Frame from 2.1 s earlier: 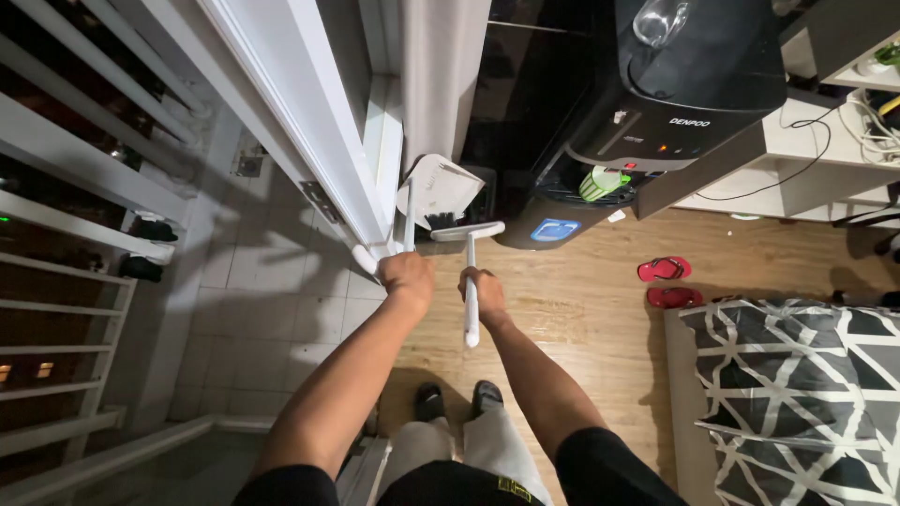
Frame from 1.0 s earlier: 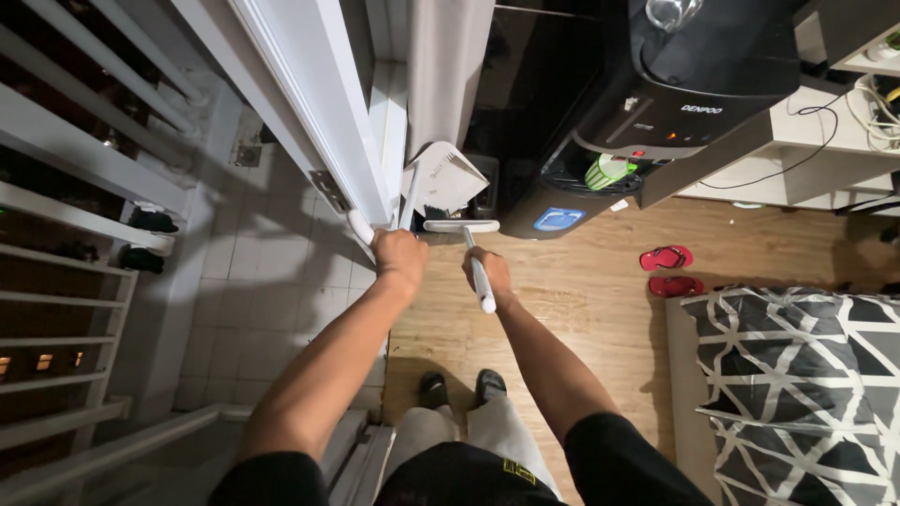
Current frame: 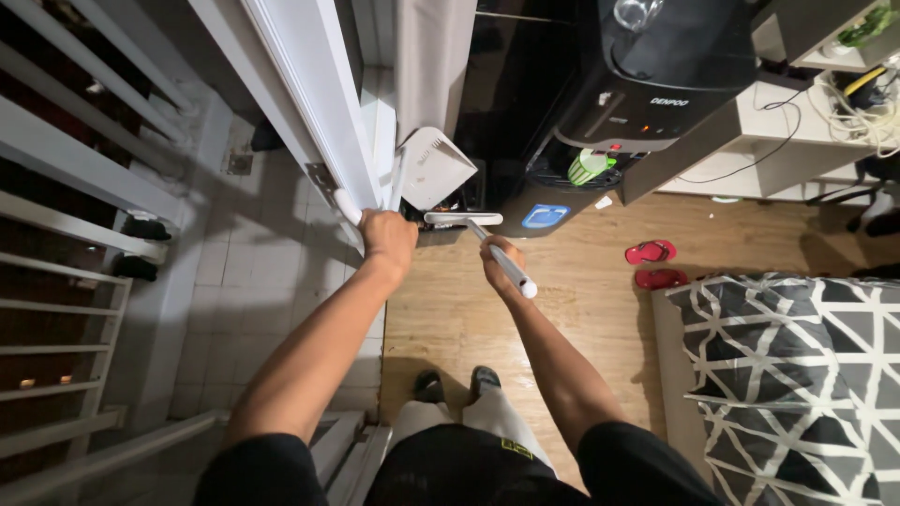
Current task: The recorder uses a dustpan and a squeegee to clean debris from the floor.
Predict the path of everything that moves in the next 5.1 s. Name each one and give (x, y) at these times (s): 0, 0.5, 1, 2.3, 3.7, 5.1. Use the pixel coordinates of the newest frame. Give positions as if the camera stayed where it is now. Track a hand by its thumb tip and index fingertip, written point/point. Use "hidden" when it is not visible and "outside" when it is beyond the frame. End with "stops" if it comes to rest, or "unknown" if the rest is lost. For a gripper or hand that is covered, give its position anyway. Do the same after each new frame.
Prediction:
white long-handled dustpan: (435, 169) (444, 171) (457, 192) (485, 318) (478, 347) (372, 335)
white squeegee broom: (480, 233) (496, 252) (519, 263) (571, 364) (553, 406) (455, 376)
left hand: (396, 232)/(395, 238) (394, 244)/(394, 245) (408, 268)/(408, 270) (460, 403)/(451, 409) (475, 393)/(458, 395) (356, 367)/(355, 370)
right hand: (483, 248)/(484, 245) (508, 260)/(507, 261) (531, 273)/(528, 271) (588, 376)/(581, 373) (572, 428)/(567, 425) (461, 384)/(462, 386)

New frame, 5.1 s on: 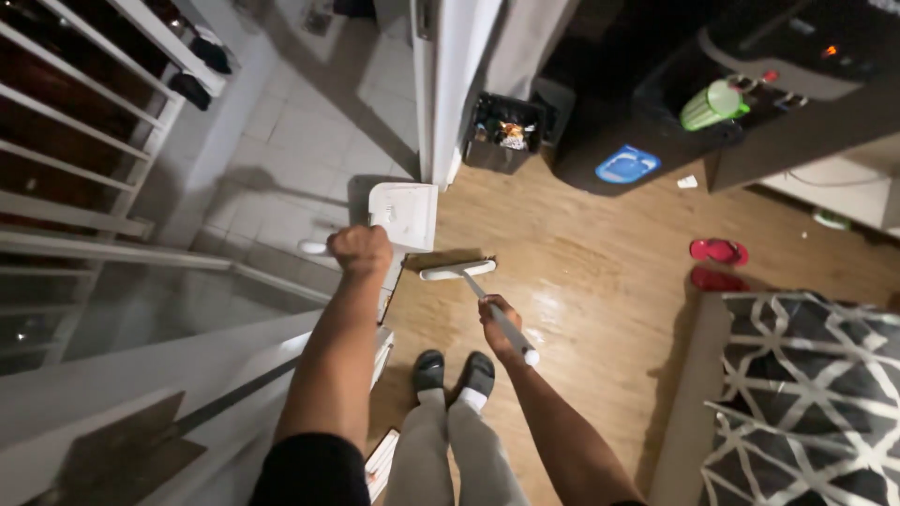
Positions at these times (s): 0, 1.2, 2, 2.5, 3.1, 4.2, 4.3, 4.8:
white long-handled dustpan: (404, 215) (352, 214) (362, 199) stops
white squeegee broom: (477, 290) (400, 310) (398, 302) (418, 280) (403, 293) (443, 253) (442, 253) (436, 272)
left hand: (377, 242)/(375, 245) (343, 267)/(347, 272) (355, 270)/(350, 281) (355, 268)/(346, 272) stops
right hand: (480, 300)/(480, 303) (418, 347)/(416, 340) (411, 328)/(410, 325) (428, 309)/(425, 310) (416, 327)/(413, 326) (446, 290)/(440, 285) (447, 291)/(442, 285) (436, 305)/(435, 299)

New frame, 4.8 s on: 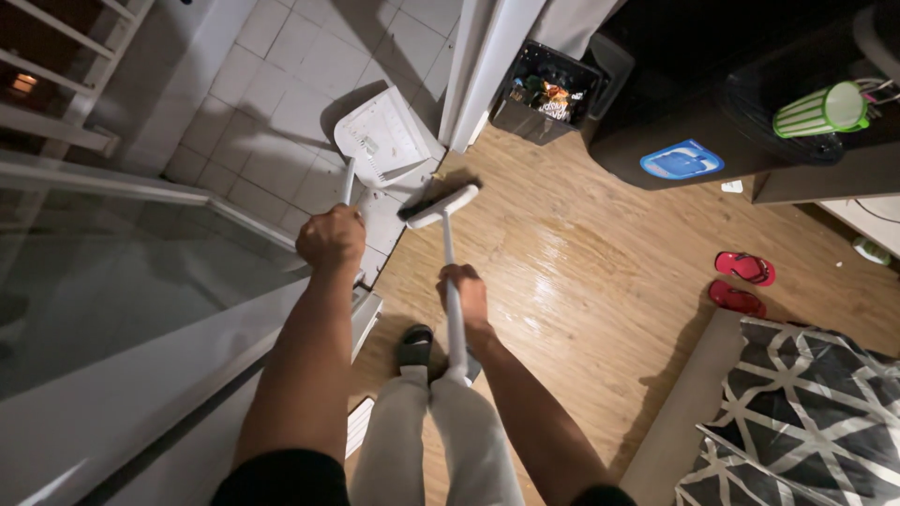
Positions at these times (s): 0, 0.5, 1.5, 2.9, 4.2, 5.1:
white long-handled dustpan: (381, 136) (382, 125) (366, 103) (381, 122) (379, 158) (349, 61)
white squeegee broom: (449, 243) (481, 246) (462, 187) (446, 227) (471, 245) (362, 190)
left hand: (357, 213)/(346, 222) (359, 220)/(349, 217) (354, 231)/(345, 239) (388, 213)/(366, 214) (351, 201)/(342, 199) (329, 158)/(309, 151)
right hand: (442, 281)/(442, 274) (494, 285)/(492, 280) (453, 212)/(455, 206) (452, 256)/(448, 250) (493, 258)/(487, 255) (388, 207)/(380, 204)

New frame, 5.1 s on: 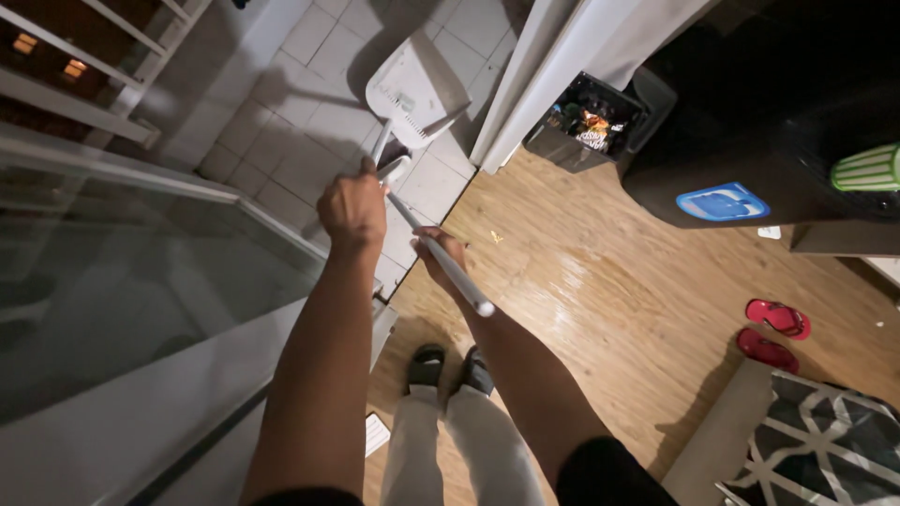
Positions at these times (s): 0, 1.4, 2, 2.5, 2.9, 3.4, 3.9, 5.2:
white long-handled dustpan: (416, 91) (402, 140) (386, 95) (372, 81) (377, 95) (388, 128) (404, 142) (401, 150)
white squeegee broom: (405, 214) (447, 227) (386, 194) (380, 200) (418, 234) (458, 244) (441, 234) (433, 248)
left hand: (384, 184)/(365, 175) (370, 192)/(363, 195) (354, 160)/(345, 162) (352, 168)/(336, 162) (351, 174)/(347, 179) (363, 203)/(348, 196) (373, 179)/(362, 200) (381, 206)/(381, 207)
right hand: (429, 233)/(421, 229) (456, 243)/(456, 236) (389, 221)/(385, 215) (388, 238)/(386, 234) (429, 261)/(426, 264) (462, 253)/(459, 249) (453, 257)/(446, 246) (442, 275)/(441, 269)

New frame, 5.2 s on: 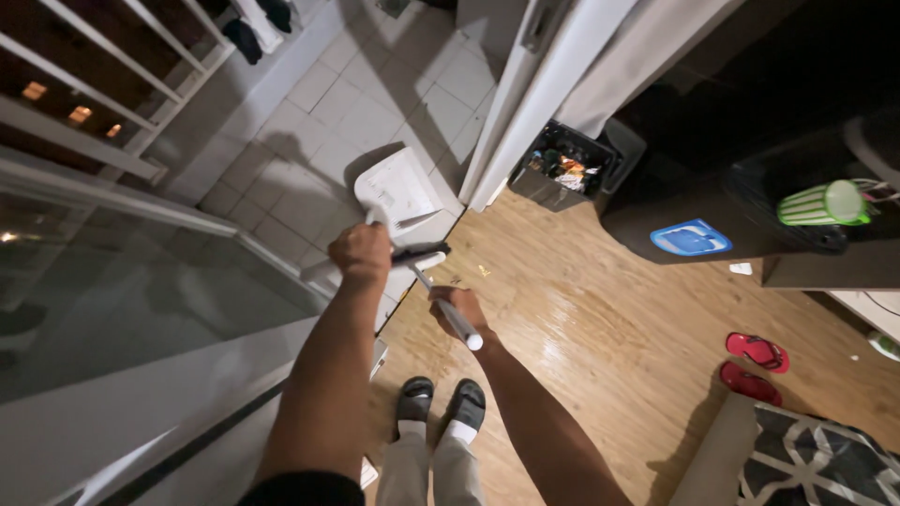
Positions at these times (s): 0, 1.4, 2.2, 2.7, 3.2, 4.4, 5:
white squeegee broom: (425, 280) (434, 267) (425, 286) (414, 285) (448, 259) (478, 231) (488, 251)
left hand: (377, 240)/(377, 242) (382, 227)/(375, 227) (376, 228)/(376, 233) (378, 230)/(380, 233) (379, 230)/(379, 231) (379, 230)/(380, 232) (375, 219)/(369, 233)
right hand: (432, 306)/(431, 300) (448, 303)/(441, 295) (425, 319)/(418, 311) (420, 295)/(419, 292) (449, 269)/(448, 266) (481, 252)/(480, 244) (500, 259)/(498, 259)

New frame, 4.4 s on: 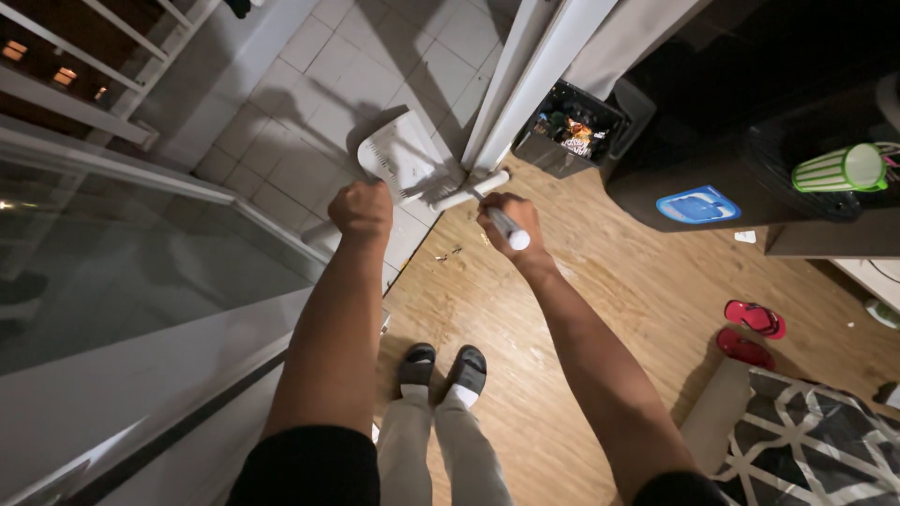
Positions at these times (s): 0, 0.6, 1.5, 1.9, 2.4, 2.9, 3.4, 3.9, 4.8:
white squeegee broom: (480, 198) (490, 219) (494, 190) (489, 193) (497, 201) (476, 201) (486, 206) (497, 208) (476, 217)
right hand: (482, 220)/(482, 211) (502, 228)/(499, 228) (487, 195)/(489, 190) (487, 214)/(484, 212) (505, 220)/(504, 215) (483, 225)/(481, 221) (489, 223)/(489, 219) (509, 211)/(511, 206) (487, 236)/(486, 232)

